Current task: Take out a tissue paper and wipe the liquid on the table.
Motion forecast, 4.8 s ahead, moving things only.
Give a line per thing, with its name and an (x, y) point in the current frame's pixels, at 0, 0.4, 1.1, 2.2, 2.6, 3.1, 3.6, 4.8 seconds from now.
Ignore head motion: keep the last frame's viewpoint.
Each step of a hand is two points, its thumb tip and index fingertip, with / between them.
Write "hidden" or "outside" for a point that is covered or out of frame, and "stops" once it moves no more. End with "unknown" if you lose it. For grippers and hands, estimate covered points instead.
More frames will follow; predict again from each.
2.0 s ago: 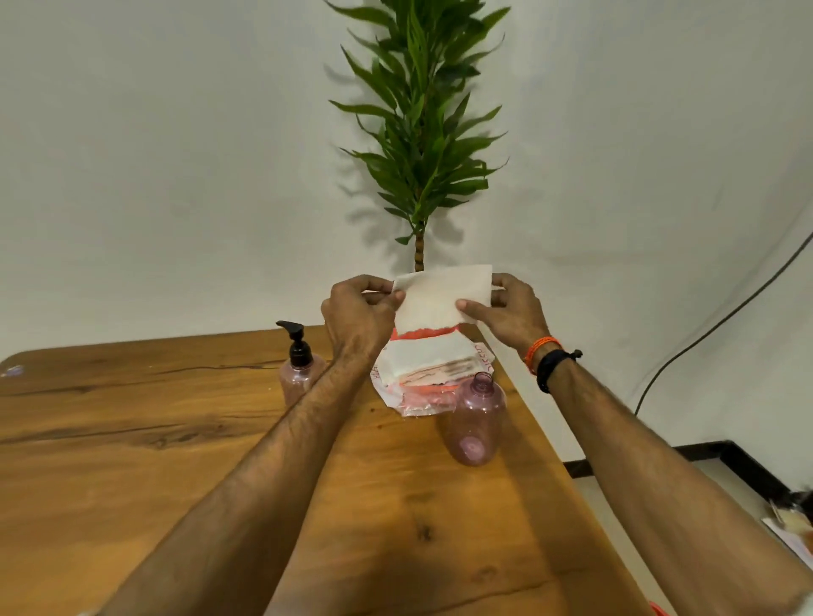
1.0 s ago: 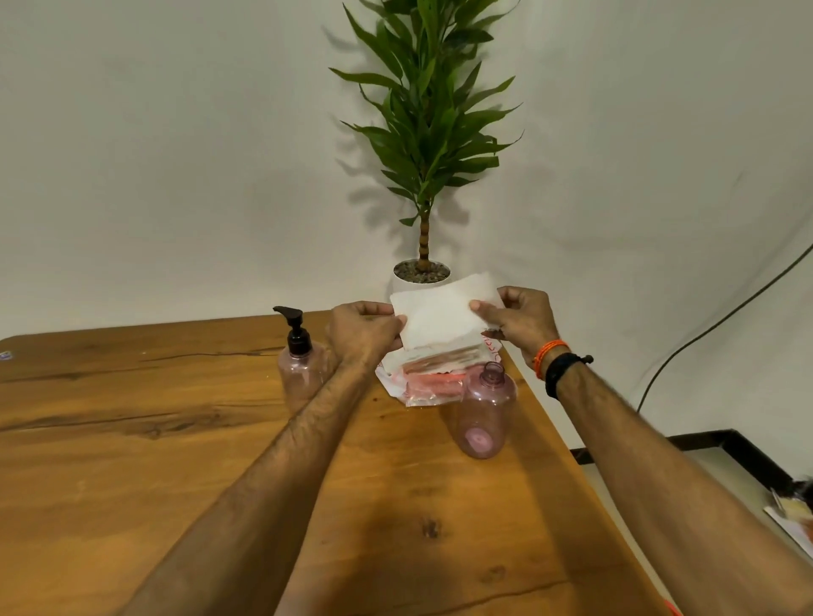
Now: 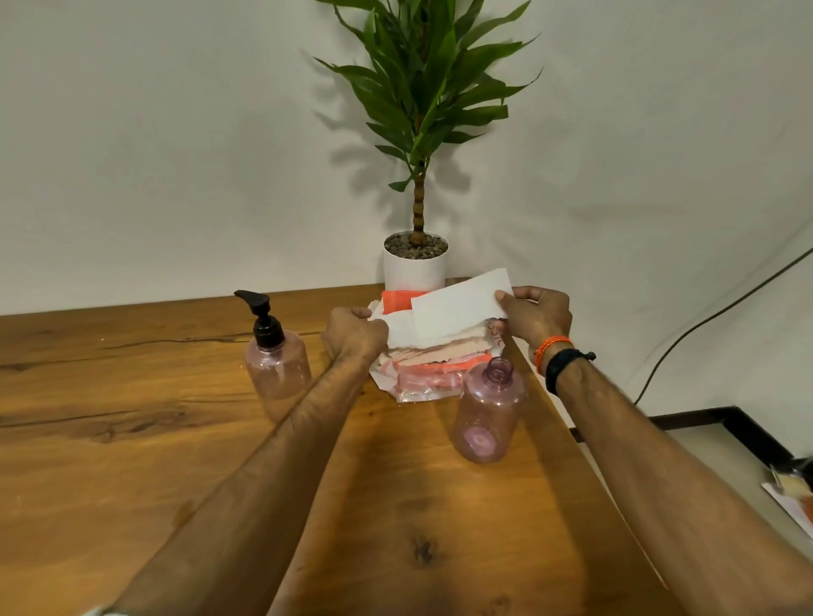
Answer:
white tissue paper: (460, 305) (450, 285) (321, 336) (183, 461) (196, 484) (166, 552) (163, 593) outside
left hand: (379, 330)/(372, 316) (400, 279)/(398, 300) (269, 349)/(241, 330) (79, 574)/(75, 537) (74, 572)/(77, 536) (75, 574)/(77, 537) (69, 574)/(72, 537) (64, 581)/(69, 544)
right hand: (496, 294)/(504, 293) (489, 281)/(492, 282) (353, 359)/(362, 326) (231, 460)/(218, 459) (219, 508)/(199, 483) (234, 551)/(164, 554) outside/(174, 613) outside

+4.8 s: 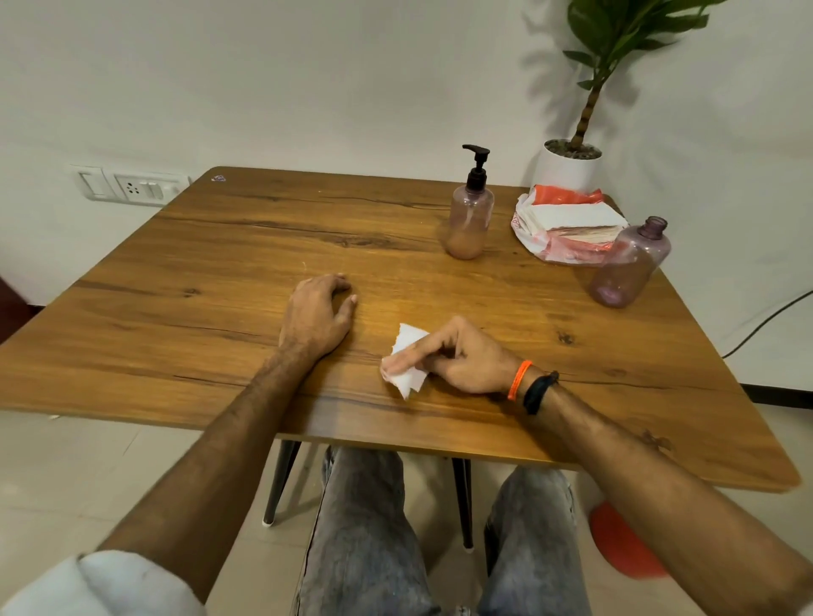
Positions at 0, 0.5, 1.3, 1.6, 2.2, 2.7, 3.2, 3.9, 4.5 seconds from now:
white tissue paper: (409, 357) (432, 301) (401, 312) (397, 358) (409, 345) (395, 379) (388, 321) (382, 359) (421, 347)
left hand: (352, 298)/(346, 285) (353, 304)/(348, 288) (347, 307)/(345, 292) (346, 309)/(343, 295) (345, 311)/(341, 298) (346, 310)/(343, 297) (345, 312)/(344, 298) (344, 319)/(342, 303) (347, 323)/(344, 305)
right hand: (424, 364)/(392, 365) (441, 287)/(434, 269) (422, 321)/(387, 309) (429, 365)/(382, 365) (429, 363)/(395, 346) (427, 386)/(390, 391) (418, 341)/(375, 334) (422, 378)/(371, 377) (456, 374)/(410, 359)

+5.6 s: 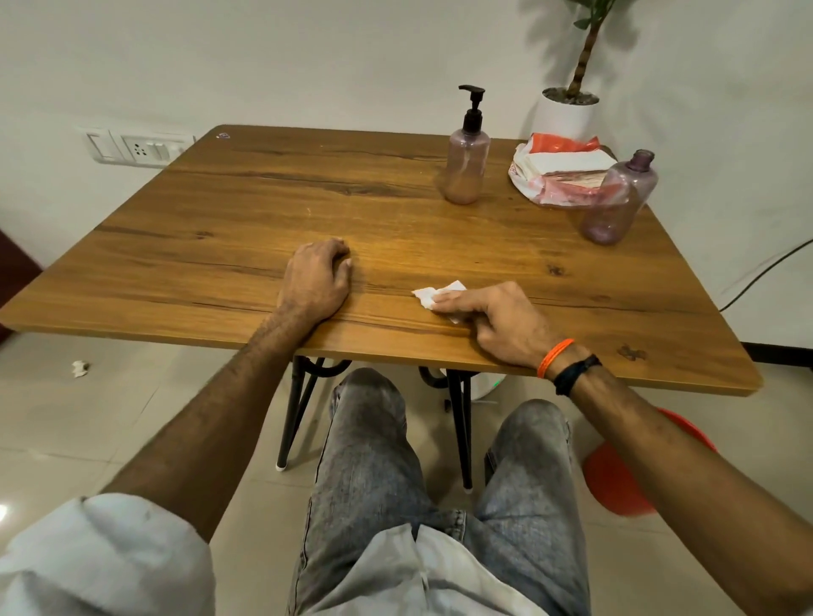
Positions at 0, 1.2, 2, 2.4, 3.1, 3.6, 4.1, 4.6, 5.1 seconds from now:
white tissue paper: (437, 296) (389, 292) (418, 304) (452, 292) (436, 306) (426, 247) (430, 230) (442, 197) (419, 214)
left hand: (349, 260)/(346, 245) (348, 261)/(345, 247) (349, 261)/(346, 246) (351, 260)/(347, 247) (349, 262)/(347, 247) (418, 248)/(403, 230) (411, 243)/(424, 232) (349, 228)/(346, 219) (346, 226)/(342, 217)
right hand: (482, 316)/(437, 297) (426, 301)/(385, 286) (472, 330)/(426, 308) (489, 307)/(448, 284) (450, 305)/(426, 286) (434, 248)/(437, 233) (435, 221)/(434, 225) (449, 195)/(440, 186) (448, 224)/(420, 213)

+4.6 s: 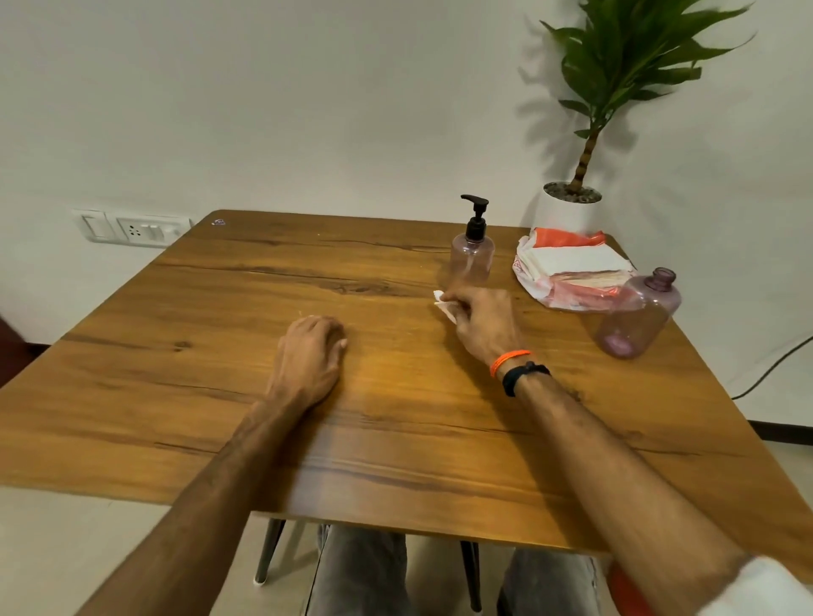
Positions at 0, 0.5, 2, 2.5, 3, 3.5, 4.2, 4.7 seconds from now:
white tissue paper: (445, 306) (420, 321) (399, 299) (356, 386) (364, 326) (397, 323) (402, 350) (418, 356)
left hand: (342, 341)/(340, 327) (339, 339)/(335, 324) (334, 343)/(336, 325) (331, 344)/(334, 328) (329, 342)/(336, 324) (328, 343)/(335, 325) (329, 343)/(336, 324) (352, 341)/(359, 324)
right hand: (452, 305)/(442, 294) (450, 332)/(421, 319) (431, 310)/(402, 293) (416, 394)/(363, 394) (405, 344)/(364, 332) (444, 333)/(405, 316) (449, 361)/(408, 344) (460, 379)/(417, 360)

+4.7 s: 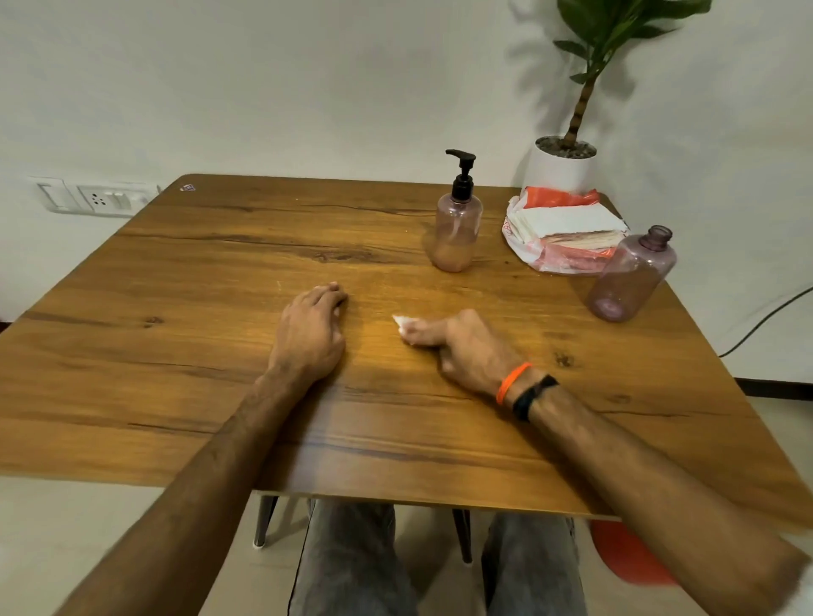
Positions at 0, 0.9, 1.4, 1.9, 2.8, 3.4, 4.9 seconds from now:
white tissue paper: (404, 325) (427, 324) (412, 342) (465, 303) (388, 325) (373, 323) (353, 321)
left hand: (334, 312)/(341, 293) (333, 314)/(343, 296) (332, 314)/(341, 295) (333, 313)/(341, 295) (333, 315)/(340, 298) (325, 312)/(333, 293) (299, 329)/(311, 308)
right hand: (448, 348)/(403, 330) (475, 343)/(431, 321) (449, 376)/(411, 359) (488, 336)/(461, 310) (424, 340)/(389, 321) (416, 334)/(375, 319) (405, 326)/(359, 316)

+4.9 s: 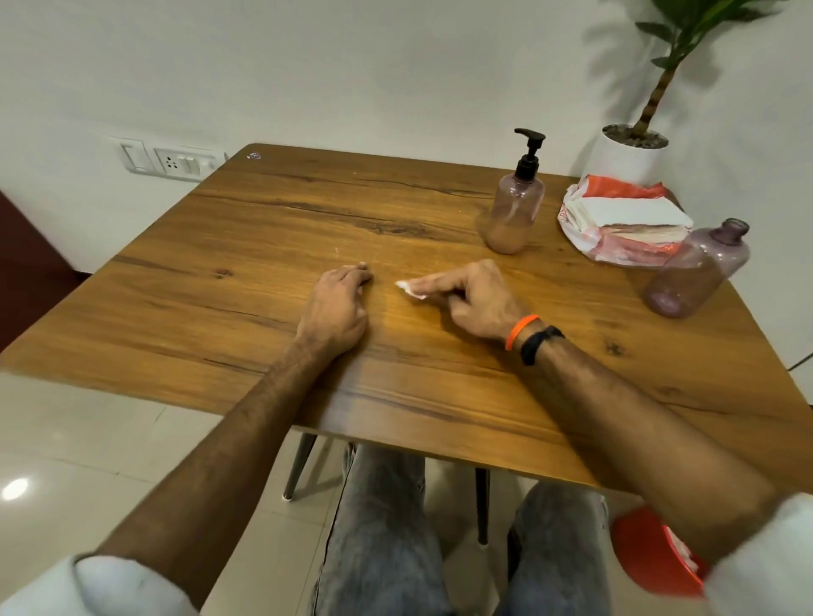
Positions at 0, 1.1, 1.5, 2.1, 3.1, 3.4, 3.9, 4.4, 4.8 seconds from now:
white tissue paper: (409, 290) (380, 403) (450, 297) (476, 302) (470, 375) (517, 321) (448, 408) (447, 401) (486, 379)
right hand: (458, 299)/(415, 285) (442, 405)/(393, 407) (485, 315)/(449, 299) (513, 322)/(476, 302) (508, 417)/(471, 390) (560, 349)/(525, 319) (493, 445)/(455, 419) (485, 451)/(445, 417) (512, 426)/(482, 384)

